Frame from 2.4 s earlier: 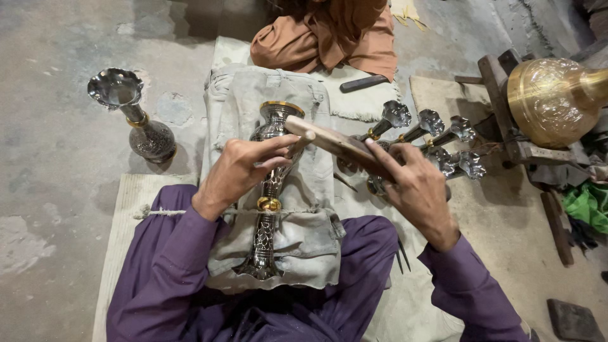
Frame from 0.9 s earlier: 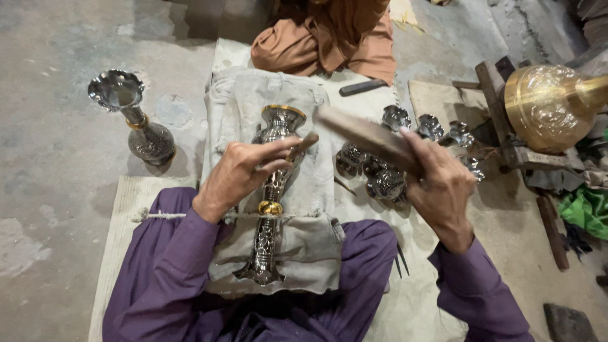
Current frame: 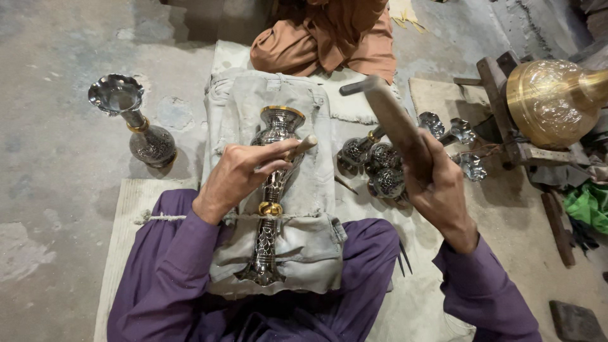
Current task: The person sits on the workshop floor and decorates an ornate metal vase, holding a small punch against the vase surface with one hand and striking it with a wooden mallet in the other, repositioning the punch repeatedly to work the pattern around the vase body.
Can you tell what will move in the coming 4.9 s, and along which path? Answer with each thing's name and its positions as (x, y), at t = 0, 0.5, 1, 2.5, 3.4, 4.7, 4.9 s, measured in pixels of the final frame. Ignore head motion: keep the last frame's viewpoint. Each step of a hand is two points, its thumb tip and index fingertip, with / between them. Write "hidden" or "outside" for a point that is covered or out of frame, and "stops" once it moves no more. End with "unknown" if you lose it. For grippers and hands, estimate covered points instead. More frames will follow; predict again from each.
wooden mallet stick: (401, 131) (408, 125) (377, 143) (390, 141) (393, 164) (419, 212) (396, 204)
small punch: (299, 149) (299, 146) (297, 150) (295, 152) (294, 158) (249, 126) (265, 125)
left hand: (290, 167)/(298, 138) (289, 168)/(295, 138) (287, 168)/(295, 140) (284, 168)/(292, 142) (283, 171)/(293, 148) (256, 151)/(252, 119) (268, 153)/(264, 113)
right hand: (406, 165)/(418, 127) (406, 155)/(415, 122) (418, 167)/(408, 132) (400, 171)/(407, 135) (394, 189)/(406, 156) (338, 240)/(354, 226) (315, 247)/(325, 235)

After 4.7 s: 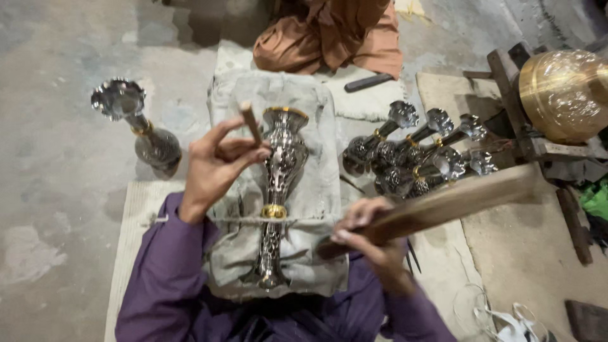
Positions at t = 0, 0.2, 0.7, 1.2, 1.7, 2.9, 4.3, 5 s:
wooden mallet stick: (427, 211) (403, 203) (433, 119) (435, 67) (369, 96) (359, 74) (347, 111) (336, 73)
small punch: (253, 125) (269, 124) (298, 124) (302, 124) (308, 124) (303, 123) (283, 129) (283, 129)
left hand: (260, 150)/(255, 118) (272, 153)/(267, 112) (293, 146)/(295, 116) (297, 145)/(298, 113) (302, 144)/(304, 113) (299, 146)/(299, 114) (280, 148)/(276, 120) (280, 149)/(279, 118)
right hand: (344, 240)/(360, 225) (321, 246)/(331, 234) (380, 193)/(386, 176) (395, 150)/(418, 124) (408, 138)/(420, 108) (396, 126)/(404, 89) (391, 117)/(368, 91) (389, 118)/(379, 79)

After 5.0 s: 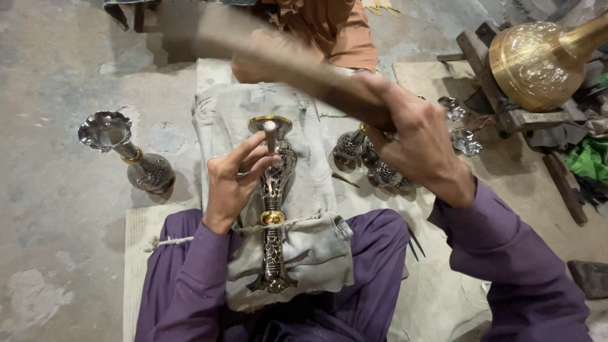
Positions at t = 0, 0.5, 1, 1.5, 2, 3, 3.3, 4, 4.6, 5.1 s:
wooden mallet stick: (313, 78) (303, 100) (319, 116) (316, 104) (326, 62) (331, 118) (328, 117) (305, 77) (304, 89) (302, 88)
small punch: (271, 139) (270, 142) (271, 143) (270, 146) (267, 143) (270, 145) (270, 145) (267, 144) (266, 147) (262, 149)
right hand: (370, 113)/(355, 78) (363, 118)/(348, 89) (372, 112)/(352, 90) (363, 123)/(350, 94) (365, 111)/(354, 81) (378, 116)/(358, 94) (375, 120)/(353, 99) (367, 115)/(352, 83) (362, 121)/(350, 93) (362, 122)/(348, 100)

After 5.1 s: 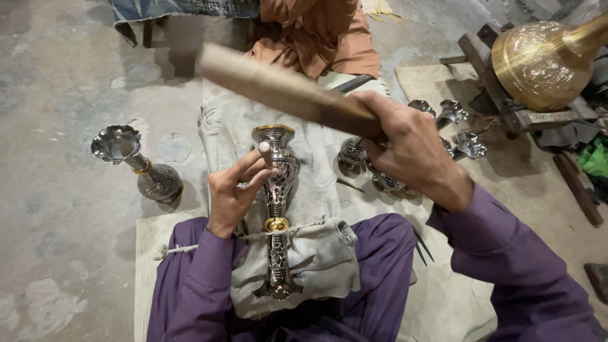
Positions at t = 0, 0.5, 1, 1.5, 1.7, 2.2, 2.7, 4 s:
wooden mallet stick: (304, 97) (318, 124) (335, 135) (340, 134) (333, 103) (339, 126) (339, 132) (332, 133)
small punch: (267, 157) (270, 159) (278, 160) (283, 160) (282, 152) (284, 156) (282, 159) (278, 162)
left hand: (271, 173)/(263, 143) (271, 173)/(266, 146) (276, 172)/(273, 148) (279, 170)/(277, 148) (279, 170)/(278, 145) (278, 174)/(279, 146) (283, 174)/(277, 150) (279, 174)/(275, 151)
right hand: (364, 127)/(349, 107) (369, 135)/(356, 111) (388, 135)/(371, 117) (398, 141)/(375, 111) (385, 136)/(372, 98) (382, 121)/(352, 100) (380, 133)/(353, 108) (382, 125)/(355, 105)

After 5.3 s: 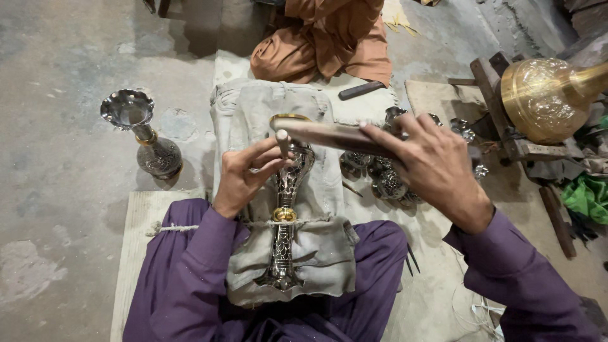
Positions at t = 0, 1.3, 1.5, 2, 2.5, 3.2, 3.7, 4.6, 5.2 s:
wooden mallet stick: (359, 142) (363, 112) (363, 134) (361, 127) (358, 131) (357, 107) (356, 126) (364, 111) (267, 275)
small punch: (284, 146) (283, 146) (281, 147) (287, 149) (285, 149) (286, 150) (284, 149) (282, 152) (225, 193)
left hand: (285, 162)/(284, 134) (282, 161)/(281, 136) (283, 161)/(282, 135) (281, 165)/(286, 137) (282, 164)/(282, 139) (284, 165)/(284, 137) (283, 165)/(282, 138) (280, 169)/(280, 141) (246, 214)/(232, 184)
right hand: (390, 154)/(368, 120) (407, 139)/(390, 105) (419, 154)/(393, 116) (396, 159)/(387, 120) (400, 144)/(375, 108) (401, 139)/(389, 99) (403, 140)/(381, 103) (401, 148)/(391, 111) (308, 295)/(300, 266)

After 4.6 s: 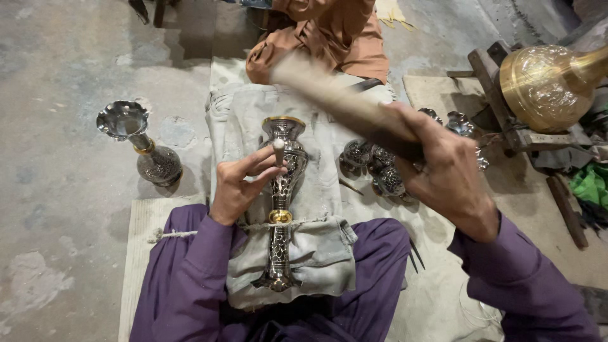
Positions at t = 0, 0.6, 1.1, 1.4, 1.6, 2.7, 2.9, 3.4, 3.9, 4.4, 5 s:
wooden mallet stick: (356, 110) (270, 277) (249, 308) (288, 272) (427, 229) (355, 133) (355, 138) (357, 141) hidden hidden (404, 152)
small punch: (279, 154) (225, 197) (247, 216) (240, 199) (253, 161) (282, 160) (284, 159) (288, 158) (251, 149) (289, 150) (311, 158)
left hand: (278, 171)/(276, 143) (247, 217)/(231, 188) (264, 237)/(250, 211) (254, 213)/(248, 195) (261, 179)/(256, 154) (279, 176)/(277, 150) (282, 173)/(280, 147) (283, 175)/(281, 150) (262, 166)/(250, 138) (285, 172)/(286, 142) (297, 177)/(310, 150)
right hand: (396, 145)/(382, 108) (312, 296)/(303, 268) (294, 305)/(279, 277) (326, 289)/(317, 258) (345, 249)/(362, 239) (392, 164)/(383, 127) (407, 163)/(401, 124) (398, 163)/(394, 123) (466, 327)/(451, 298) outside/(449, 317) (385, 218)/(406, 182)

